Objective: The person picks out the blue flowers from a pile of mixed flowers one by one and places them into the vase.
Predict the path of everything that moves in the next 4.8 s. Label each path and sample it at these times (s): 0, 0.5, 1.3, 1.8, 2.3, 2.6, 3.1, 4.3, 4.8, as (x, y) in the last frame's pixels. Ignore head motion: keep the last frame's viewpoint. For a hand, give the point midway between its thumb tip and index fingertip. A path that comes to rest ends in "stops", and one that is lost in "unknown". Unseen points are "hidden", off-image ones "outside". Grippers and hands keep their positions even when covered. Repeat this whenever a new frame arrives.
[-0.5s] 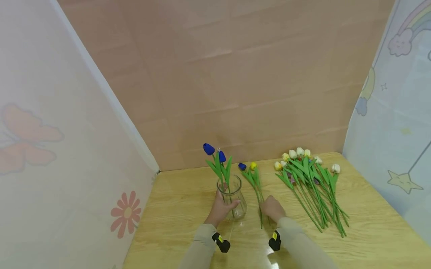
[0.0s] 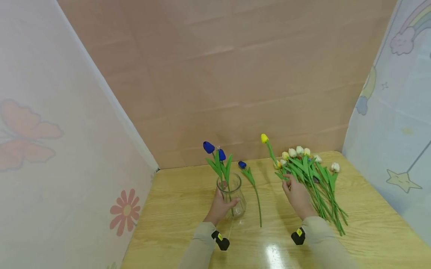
yellow tulip: (279, 169) (310, 170) (307, 177) stops
blue tulip: (255, 188) (255, 188) (255, 188) (255, 188) (257, 187) (262, 186) (269, 167) (239, 164) (205, 164)
left hand: (234, 191) (234, 191) (234, 191) (234, 191) (234, 191) (234, 191) (216, 184) (241, 165) (210, 164)
right hand: (287, 180) (317, 180) (315, 187) (268, 195) (269, 201) (273, 197) (277, 182) (264, 194) (266, 196)

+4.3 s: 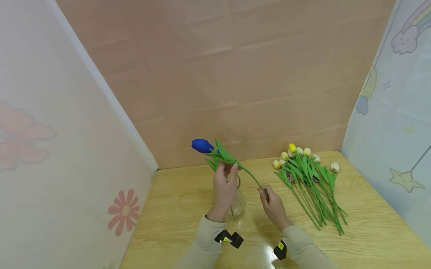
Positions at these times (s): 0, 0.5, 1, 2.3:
blue tulip: (237, 164) (203, 163) (220, 174) (225, 179)
left hand: (239, 164) (208, 163) (226, 175) unknown

